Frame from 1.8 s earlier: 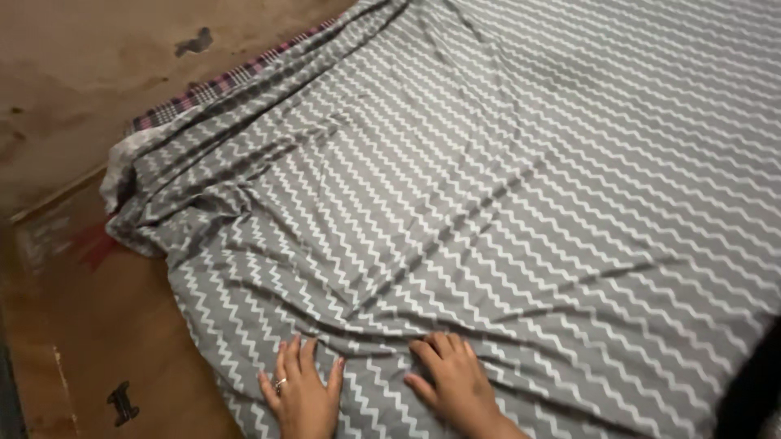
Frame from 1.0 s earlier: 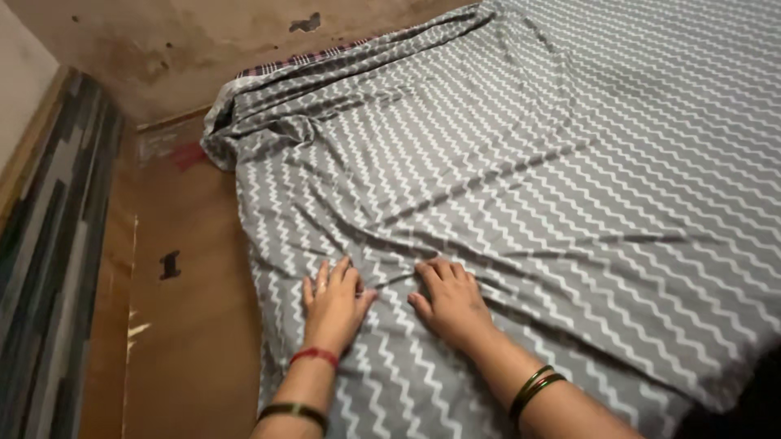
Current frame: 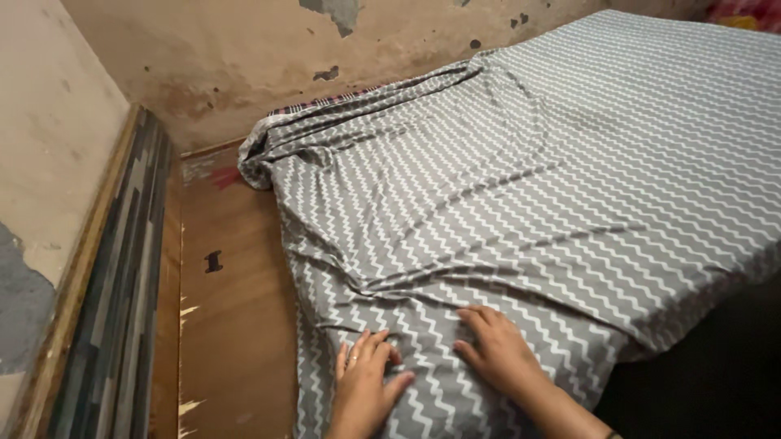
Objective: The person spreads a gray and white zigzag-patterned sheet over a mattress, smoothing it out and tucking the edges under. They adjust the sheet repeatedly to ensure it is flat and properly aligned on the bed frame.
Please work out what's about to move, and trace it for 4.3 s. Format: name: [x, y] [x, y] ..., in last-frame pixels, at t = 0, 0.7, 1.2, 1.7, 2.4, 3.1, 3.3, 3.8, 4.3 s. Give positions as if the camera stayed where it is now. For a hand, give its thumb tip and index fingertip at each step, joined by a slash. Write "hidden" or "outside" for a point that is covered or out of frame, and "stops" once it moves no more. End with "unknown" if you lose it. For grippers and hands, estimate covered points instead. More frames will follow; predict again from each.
gray and white zigzag sheet: [519, 195] [581, 214] [578, 218] [544, 215] [551, 240] [538, 220] [544, 225] [552, 227] [551, 228]
pink and black plaid mattress: [317, 104] [317, 104] [373, 124] [335, 136] [320, 157] [312, 139] [312, 139] [312, 139] [329, 132]
left hand: [410, 376]/[395, 354] [433, 434]/[421, 426] [435, 395]/[374, 376] [475, 419]/[407, 374] outside [374, 353]/[374, 355] [390, 343]/[390, 354] [360, 365]/[354, 373] [488, 434]/[473, 385]
right hand: [456, 345]/[460, 313] [525, 405]/[533, 397] [584, 361]/[625, 365] [609, 341]/[644, 342] outside/[564, 418] [573, 427]/[569, 411] [570, 405]/[562, 387] [554, 417]/[546, 393] [608, 376]/[578, 378]

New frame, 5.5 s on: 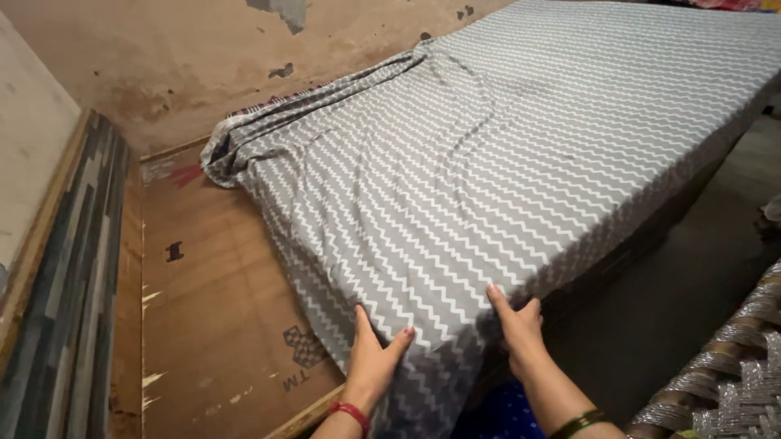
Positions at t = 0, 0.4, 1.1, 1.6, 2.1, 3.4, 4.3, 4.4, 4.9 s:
gray and white zigzag sheet: [476, 171] [467, 170] [460, 177] [462, 193] [468, 183] [361, 158] [376, 144] [373, 146] [375, 131]
left hand: [409, 332]/[355, 307] [415, 334]/[360, 306] [388, 333]/[375, 341] [363, 333]/[352, 338] [337, 311]/[332, 316] [312, 208]/[295, 203] [247, 224]/[245, 234] [245, 226]/[243, 237] [285, 190]/[276, 182]
right hand: [493, 292]/[529, 300] [493, 284]/[536, 291] [412, 341]/[409, 307] [415, 328]/[415, 297] [377, 358]/[373, 334] [365, 183]/[362, 175] [359, 184]/[360, 172] [359, 186]/[359, 174] [416, 165]/[433, 151]

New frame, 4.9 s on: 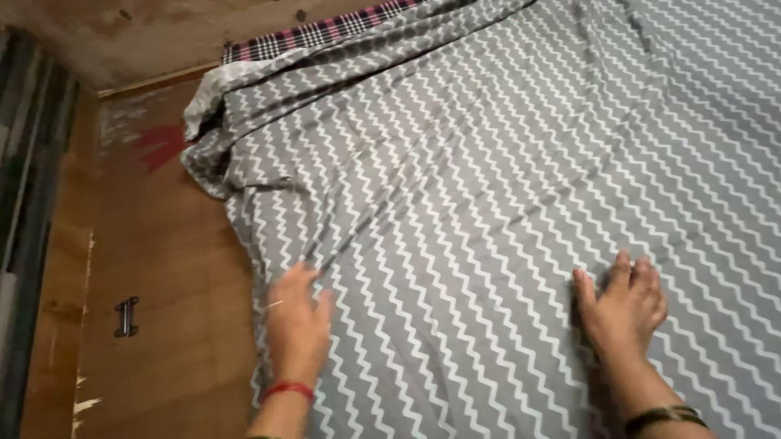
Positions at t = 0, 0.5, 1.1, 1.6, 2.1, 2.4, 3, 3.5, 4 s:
gray and white zigzag sheet: [512, 201] [522, 192] [512, 196] [463, 182] [447, 192] [455, 198] [453, 177] [459, 150] [463, 152]
left hand: [325, 297]/[312, 280] [376, 310]/[357, 274] [334, 322]/[330, 285] [339, 328]/[327, 281] [342, 367]/[324, 276] [340, 371]/[329, 277] [326, 333]/[323, 269] [325, 333]/[316, 272] [290, 274]/[291, 222]
right hand: [571, 274]/[614, 252] [431, 324]/[436, 282] [362, 352]/[379, 295] [354, 343]/[354, 295] [341, 340]/[342, 293] [342, 343]/[343, 296] [376, 297]/[384, 251] [461, 229]/[476, 190] [468, 230]/[479, 194]

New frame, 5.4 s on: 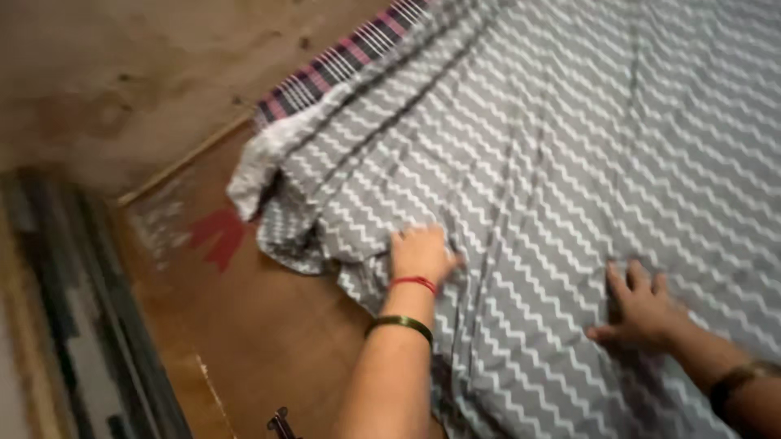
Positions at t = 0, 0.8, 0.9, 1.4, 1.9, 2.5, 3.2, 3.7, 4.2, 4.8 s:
gray and white zigzag sheet: [549, 201] [586, 121] [584, 100] [596, 17] outside outside outside outside outside outside
left hand: [464, 264]/[436, 240] [462, 262]/[429, 194] [461, 249]/[429, 211] [480, 122]/[453, 73] [479, 115]/[452, 64] [450, 100]/[448, 83] outside [479, 14]/outside [474, 23]/outside [458, 96]/[450, 41]
right hand: [588, 339]/[612, 269] [531, 127]/[567, 91] [533, 97]/[569, 64] [539, 98]/[565, 64] [540, 93]/[566, 59] [542, 110]/[563, 92] [566, 92]/[589, 58] [612, 21]/[626, 20] [521, 41]/[535, 15] [549, 126]/[593, 82]

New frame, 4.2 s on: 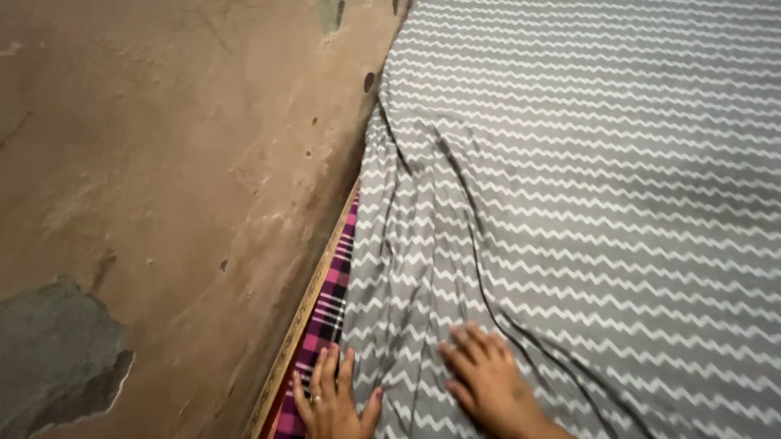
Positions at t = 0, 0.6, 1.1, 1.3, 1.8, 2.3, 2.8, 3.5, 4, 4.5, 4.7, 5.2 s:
gray and white zigzag sheet: [567, 213] [643, 269] [637, 302] [635, 303] [592, 330] [561, 328] [584, 307] [573, 276] [573, 277] [579, 304] [600, 301] [600, 303]
left hand: [379, 388]/[346, 349] outside/[363, 434] outside outside outside outside outside outside/[349, 426] outside/[344, 384] outside/[347, 396] [352, 434]/[350, 393] outside/[339, 394]
right hand: [449, 382]/[445, 343] outside/[554, 385] outside/[555, 388] outside/[555, 389] outside/[561, 386] outside/[557, 376] outside/[556, 365] outside/[551, 377] outside/[494, 421] outside/[483, 435] stops

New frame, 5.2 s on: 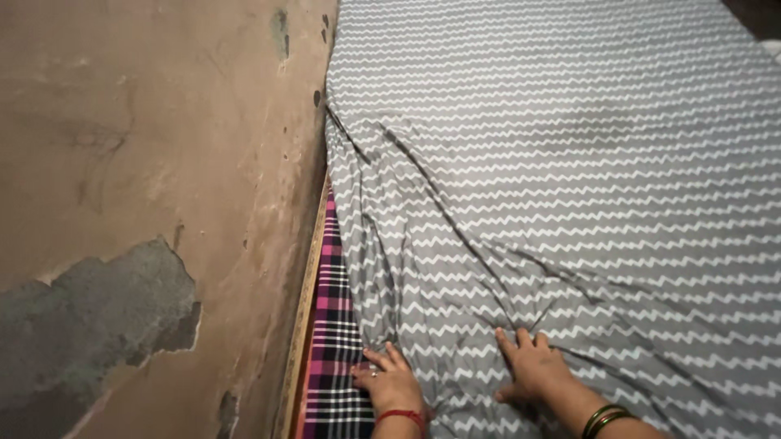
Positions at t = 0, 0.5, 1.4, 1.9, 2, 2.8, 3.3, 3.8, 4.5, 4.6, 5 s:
gray and white zigzag sheet: [555, 207] [553, 203] [531, 200] [509, 200] [510, 202] [475, 231] [475, 330] [472, 376] [471, 414] [469, 416] [451, 412]
left hand: [423, 403]/[385, 340] [420, 392]/[380, 342] [336, 370]/[335, 364] [279, 402]/[260, 392] [288, 409]/[266, 398] outside outside outside outside outside outside
right hand: [501, 402]/[500, 328] [447, 379]/[452, 358] [430, 379]/[430, 369] [433, 397]/[429, 372] [434, 398]/[431, 372] [425, 424]/[424, 370] outside/[409, 398] outside outside outside outside

